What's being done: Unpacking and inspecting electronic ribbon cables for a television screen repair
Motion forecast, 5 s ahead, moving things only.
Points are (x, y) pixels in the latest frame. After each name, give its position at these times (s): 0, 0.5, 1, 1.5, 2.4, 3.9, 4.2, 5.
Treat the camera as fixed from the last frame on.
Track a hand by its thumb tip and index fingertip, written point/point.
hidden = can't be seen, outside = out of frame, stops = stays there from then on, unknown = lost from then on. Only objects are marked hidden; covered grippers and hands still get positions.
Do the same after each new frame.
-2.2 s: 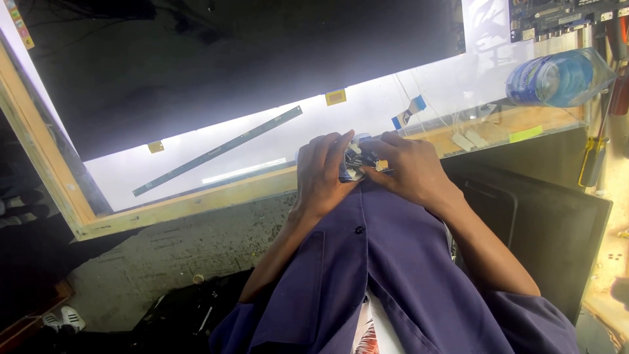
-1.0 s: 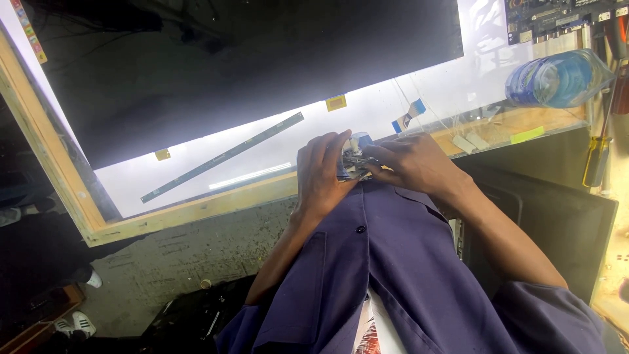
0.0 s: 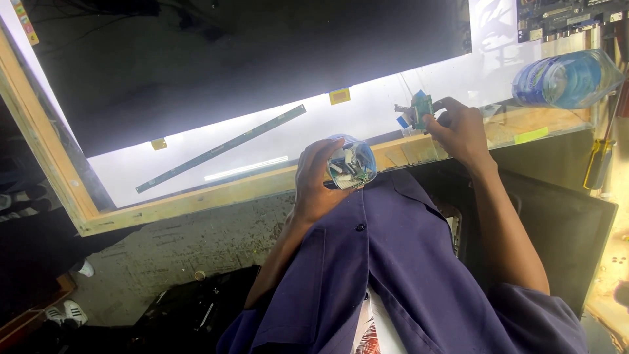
small white and brown flex piece: hidden hidden hidden hidden hidden (436, 102) (431, 104) (426, 110)
right hand: (426, 116)/(433, 114) (427, 118)/(444, 106) (363, 168)/(369, 161) (365, 169)/(365, 167) (371, 163)/(364, 163) (433, 112)/(430, 110) (429, 114)/(426, 109) (351, 199)/(357, 195)

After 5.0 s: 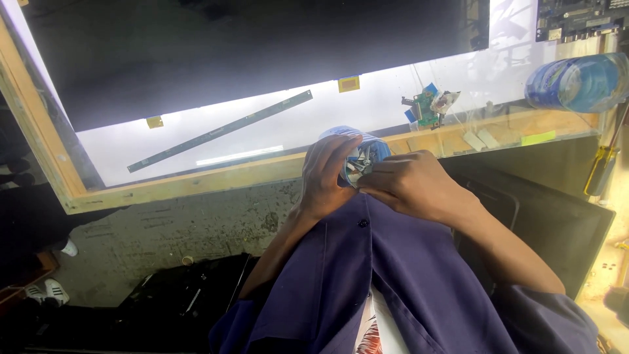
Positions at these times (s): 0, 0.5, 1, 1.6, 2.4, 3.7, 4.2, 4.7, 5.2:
small blue plastic container of parts: (362, 156) (361, 157) (361, 158) (361, 158) (360, 157) (351, 156) (351, 157) (353, 151) (352, 148)
wide white ribbon cable with blue ends: hidden hidden hidden (372, 150) (465, 92) (469, 84) stops
left hand: (373, 171)/(363, 136) (373, 175)/(362, 136) (375, 174)/(362, 136) (376, 176)/(358, 134) (372, 179)/(351, 133) (372, 173)/(357, 133) (373, 174)/(352, 130) stops
right hand: (361, 190)/(368, 186) (358, 183)/(372, 185) (366, 166)/(385, 173) (375, 155)/(384, 165) (489, 88)/(481, 93) (357, 176)/(376, 172) (354, 171)/(372, 177) (364, 161)/(363, 165) (390, 180)/(385, 177)

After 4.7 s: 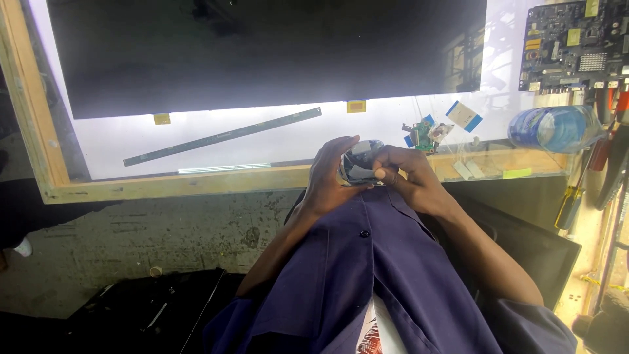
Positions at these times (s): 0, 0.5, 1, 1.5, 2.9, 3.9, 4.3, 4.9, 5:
clear plastic bag: (362, 169) (374, 174) (408, 180) (469, 106) (464, 59) stops
left hand: (375, 184)/(357, 138) (370, 175)/(360, 140) (369, 176)/(360, 138) (367, 176)/(351, 137) (366, 183)/(333, 126) (365, 183)/(337, 128) (363, 185)/(338, 130) stops
right hand: (374, 169)/(371, 173) (400, 185)/(394, 183) (456, 173)/(453, 168) (532, 116)/(519, 113) (425, 149)/(439, 152) (440, 148)/(437, 147) (370, 184)/(364, 187) (346, 188)/(350, 182) (353, 188)/(355, 182)

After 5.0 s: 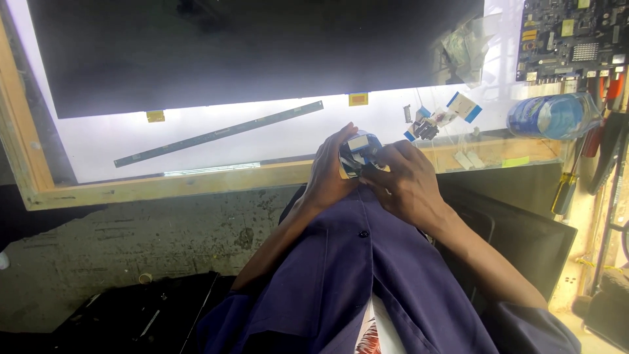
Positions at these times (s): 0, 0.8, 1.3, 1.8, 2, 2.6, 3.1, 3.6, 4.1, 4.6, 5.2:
narrow ribbon cable with blue ends: (416, 124) (416, 124) (416, 124) (416, 124) (416, 124) (416, 124) (416, 124) (416, 124) (416, 124) (416, 124) (435, 117)
left hand: (373, 175)/(349, 124) (373, 176)/(349, 121) (374, 182)/(346, 121) (357, 154)/(356, 125) (357, 159)/(358, 127) (361, 145)/(363, 129) (357, 141)/(366, 126) (356, 140)/(360, 126) (354, 139)/(357, 128) (343, 138)/(349, 126) (337, 141)/(344, 129)
right hand: (364, 179)/(366, 173) (419, 133)/(450, 102) (448, 124)/(448, 121) (379, 166)/(373, 165) (378, 164)/(373, 166) (366, 158)/(371, 161) (422, 135)/(443, 121) (411, 131)/(425, 126) (556, 127)/(577, 124) (460, 126)/(464, 106) (436, 117)/(434, 118)

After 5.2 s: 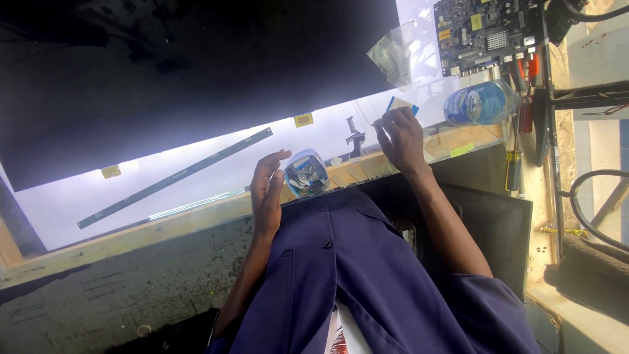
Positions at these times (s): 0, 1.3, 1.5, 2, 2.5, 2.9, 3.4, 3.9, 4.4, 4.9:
wide white ribbon cable with blue ends: (402, 106) (402, 106) (402, 106) (399, 112) (350, 137) (347, 131) (347, 133) (514, 97) (499, 102) (485, 107)
black flex cable: (356, 145) (506, 99) hidden hidden hidden hidden hidden hidden hidden hidden
left hand: (279, 170)/(287, 156) (280, 172)/(285, 156) (280, 170)/(285, 155) (268, 170)/(274, 156) (268, 171)/(274, 155) (268, 172)/(274, 157) (272, 171)/(277, 156) (279, 172)/(284, 158) (277, 174)/(282, 159) (271, 176)/(276, 161)
right hand: (379, 125)/(377, 126) (530, 96)/(525, 105) (521, 99)/(521, 92) (400, 118)/(408, 107) (350, 142)/(359, 121) (348, 135)/(349, 124) (349, 135)/(350, 133) (509, 100)/(520, 88) (477, 109)/(473, 99) (423, 130)/(423, 127)

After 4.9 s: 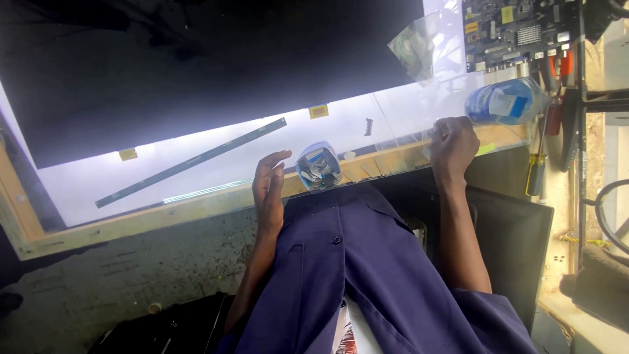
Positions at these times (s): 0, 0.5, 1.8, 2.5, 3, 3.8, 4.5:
small blue plastic container of parts: (318, 165) (318, 165) (324, 162) outside outside outside hidden
cut-off blue plastic bottle: (505, 102) (505, 102) (505, 102) (494, 108) (487, 112) (499, 97) outside
wide white ribbon cable with blue ends: (509, 105) (509, 105) (509, 105) (509, 105) (509, 105) (509, 105) (532, 14)
left hand: (279, 167)/(285, 153) (289, 177)/(292, 154) (340, 178)/(317, 138) outside outside outside (561, 21)/outside
right hand: (439, 128)/(440, 125) (364, 139)/(368, 119) (514, 129)/(579, 113) (461, 121)/(529, 105) (461, 120)/(519, 102) (473, 104)/(531, 90) (513, 61)/(607, 24)

